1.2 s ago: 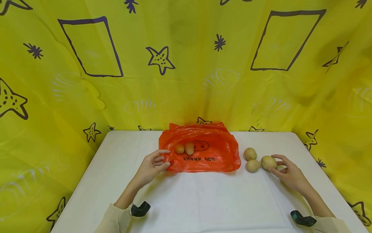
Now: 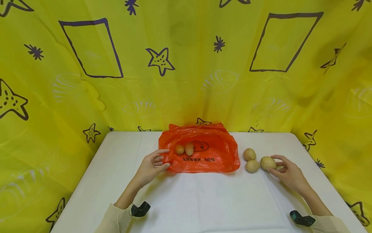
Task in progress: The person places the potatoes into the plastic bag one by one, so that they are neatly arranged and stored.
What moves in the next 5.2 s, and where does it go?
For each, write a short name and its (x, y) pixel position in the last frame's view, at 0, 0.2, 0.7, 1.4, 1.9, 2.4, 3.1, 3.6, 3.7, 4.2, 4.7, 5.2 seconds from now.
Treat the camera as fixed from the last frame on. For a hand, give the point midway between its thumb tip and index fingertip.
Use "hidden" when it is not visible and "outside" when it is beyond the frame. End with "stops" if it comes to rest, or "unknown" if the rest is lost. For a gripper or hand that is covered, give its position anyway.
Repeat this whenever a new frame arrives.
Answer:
large yellow potato: (268, 164) (268, 164) (269, 164) (271, 159) (265, 155) (256, 154) (242, 153) (227, 151) (224, 150) (212, 151) (203, 150) (201, 149)
right hand: (272, 164) (272, 164) (273, 164) (277, 159) (270, 156) (262, 156) (247, 154) (231, 152) (228, 152) (216, 152) (206, 151) (204, 148)

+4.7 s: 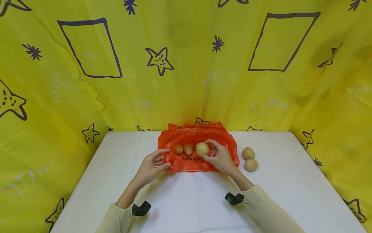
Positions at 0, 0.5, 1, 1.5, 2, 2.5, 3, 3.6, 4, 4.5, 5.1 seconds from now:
right hand: (205, 150) (203, 148) (203, 147) (202, 146) (202, 146) (202, 146) (202, 147) (201, 151) (203, 153) (206, 154) (230, 154)

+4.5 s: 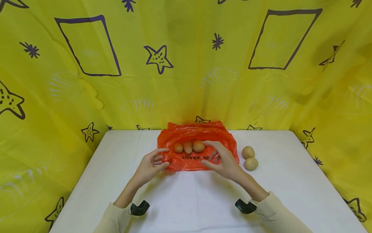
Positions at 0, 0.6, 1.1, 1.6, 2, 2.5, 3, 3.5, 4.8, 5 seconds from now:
small yellow potato: (251, 164) (251, 164) (251, 164) (251, 164) (251, 164) (251, 164) (251, 163) (251, 164) (256, 158) (256, 157)
right hand: (205, 154) (229, 153) (247, 155) (253, 160) (253, 163) (253, 164) (253, 164) (252, 164) (259, 160) (259, 158)

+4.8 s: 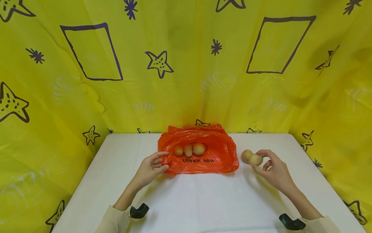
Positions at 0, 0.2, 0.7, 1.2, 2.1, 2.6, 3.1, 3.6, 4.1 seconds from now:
small yellow potato: (256, 160) (256, 159) (252, 158) (243, 156) (208, 156) (195, 156) (189, 157) (183, 160) (180, 162)
right hand: (258, 162) (258, 161) (255, 160) (245, 159) (211, 158) (196, 158) (191, 158) (184, 161) (181, 163)

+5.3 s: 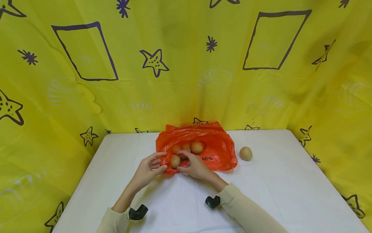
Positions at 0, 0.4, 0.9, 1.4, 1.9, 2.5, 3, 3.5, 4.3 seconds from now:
right hand: (179, 162) (180, 162) (186, 161) (191, 160) (196, 157) (211, 150) (225, 144) (245, 140) (251, 148)

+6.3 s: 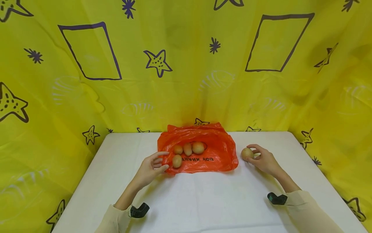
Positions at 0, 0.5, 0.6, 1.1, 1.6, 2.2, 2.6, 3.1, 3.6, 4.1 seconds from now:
round yellow potato: (247, 154) (251, 152) (252, 152) (254, 147) (250, 147) (236, 150) (224, 150) (211, 152) (201, 153) (194, 154)
right hand: (249, 153) (254, 152) (254, 151) (257, 147) (254, 148) (239, 151) (227, 152) (213, 154) (203, 154) (196, 155)

